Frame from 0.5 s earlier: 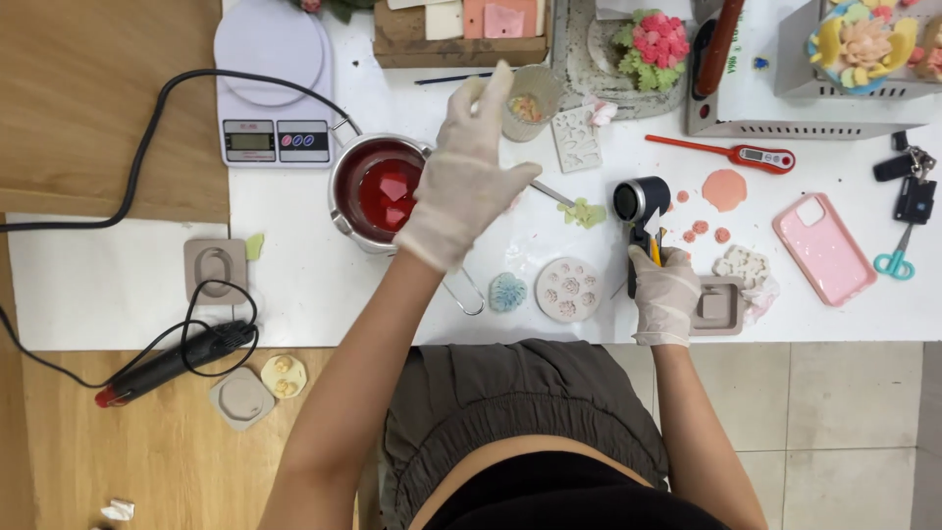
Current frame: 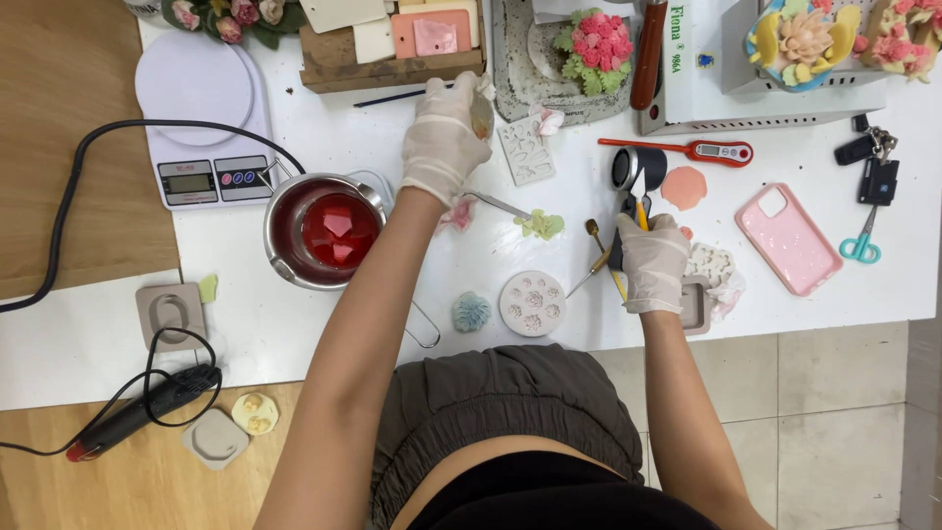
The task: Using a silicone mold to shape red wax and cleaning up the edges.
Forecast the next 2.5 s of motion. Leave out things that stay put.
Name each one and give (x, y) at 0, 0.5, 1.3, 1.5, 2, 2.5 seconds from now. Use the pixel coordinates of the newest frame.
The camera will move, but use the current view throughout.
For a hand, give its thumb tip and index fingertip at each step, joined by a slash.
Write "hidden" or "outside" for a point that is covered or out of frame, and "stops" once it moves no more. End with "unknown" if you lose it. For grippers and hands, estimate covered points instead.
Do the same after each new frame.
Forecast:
ribbed translucent cup: (480, 112) (588, 164) (585, 176) stops
yellow-handled craft knife: (640, 212) (666, 206) (477, 214) (442, 223) (468, 166) (456, 166)
pink-stained crumpled tissue: (458, 215) (458, 215) (450, 224) (458, 224) (479, 224) (479, 224)
left hand: (477, 156)/(476, 86) (575, 188)/(588, 128) (496, 338)/(479, 325) (389, 367)/(375, 349) (342, 395)/(335, 384) (332, 424)/(323, 411)
right hand: (621, 217)/(640, 230) (638, 214)/(658, 224) (459, 231)/(472, 192) (447, 232)/(446, 210) (473, 168)/(471, 161) (472, 187)/(452, 167)

